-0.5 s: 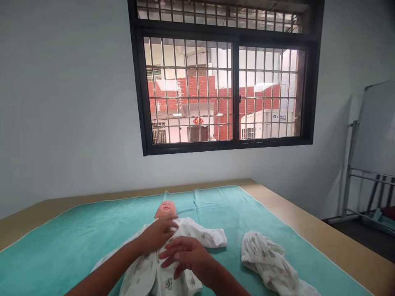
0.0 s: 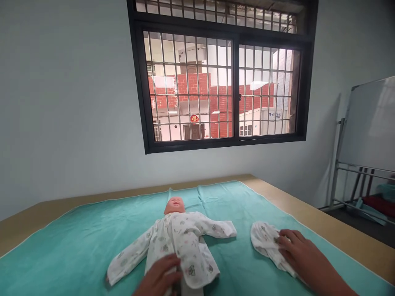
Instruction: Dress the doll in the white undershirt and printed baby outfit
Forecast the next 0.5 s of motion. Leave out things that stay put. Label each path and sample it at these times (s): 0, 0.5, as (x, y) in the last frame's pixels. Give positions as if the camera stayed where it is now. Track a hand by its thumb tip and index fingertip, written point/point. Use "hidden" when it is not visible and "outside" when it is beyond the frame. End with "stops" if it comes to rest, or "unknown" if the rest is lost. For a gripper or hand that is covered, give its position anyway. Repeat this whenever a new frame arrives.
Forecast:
printed baby pants: (275, 247) outside
right hand: (280, 250)/(276, 246) (210, 199)/(214, 213)

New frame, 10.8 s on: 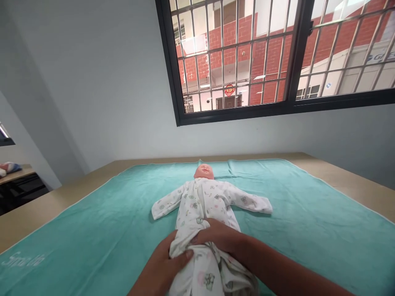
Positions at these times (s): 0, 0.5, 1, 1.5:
printed baby pants: (207, 267) (204, 273) (201, 271) (199, 271)
left hand: (195, 250)/(194, 231) (192, 249)/(190, 241) (188, 265)/(197, 251) (177, 258)/(189, 242)
right hand: (191, 243)/(184, 238) (192, 263)/(182, 250) (185, 254)/(183, 246) unknown

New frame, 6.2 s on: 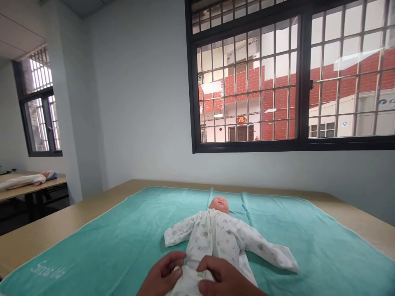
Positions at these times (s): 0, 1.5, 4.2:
printed baby pants: (190, 281) (199, 270) (199, 270)
left hand: (189, 264)/(187, 255) (179, 221)/(186, 214) outside
right hand: (196, 295)/(197, 284) (260, 232)/(257, 228) (247, 214)/(250, 217)

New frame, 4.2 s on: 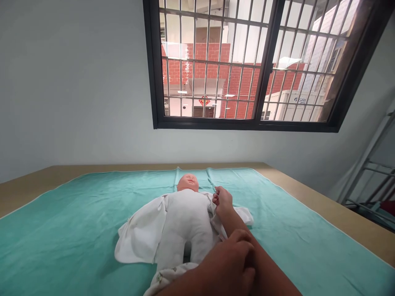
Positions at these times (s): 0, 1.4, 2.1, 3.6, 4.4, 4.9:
white long-sleeved baby shirt: (179, 224) (189, 201) stops
printed baby pants: (173, 280) (186, 287) (195, 280) (192, 252) (194, 258) (197, 254)
left hand: (252, 276)/(263, 263) (176, 234)/(177, 229) (167, 234)/(170, 224) (173, 219)/(176, 220) (162, 240)/(173, 225) (173, 227)/(174, 219)
right hand: (216, 188)/(219, 190) (205, 240)/(203, 244) (212, 242)/(211, 233) (207, 205)/(207, 212) (214, 231)/(209, 226) unknown

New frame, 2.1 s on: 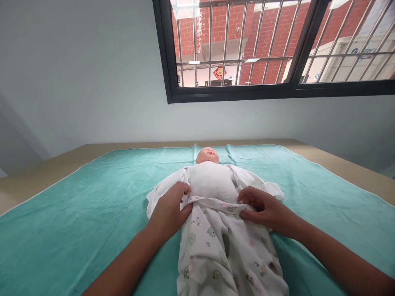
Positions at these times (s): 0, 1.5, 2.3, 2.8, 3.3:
printed baby pants: (225, 247) (217, 221) (220, 225) stops
left hand: (191, 203)/(194, 194) (197, 190)/(200, 192) (187, 208)/(197, 195) (196, 198)/(197, 190) (197, 199)/(199, 192)
right hand: (241, 214)/(238, 206) (233, 178)/(232, 185) (241, 203)/(235, 199) unknown

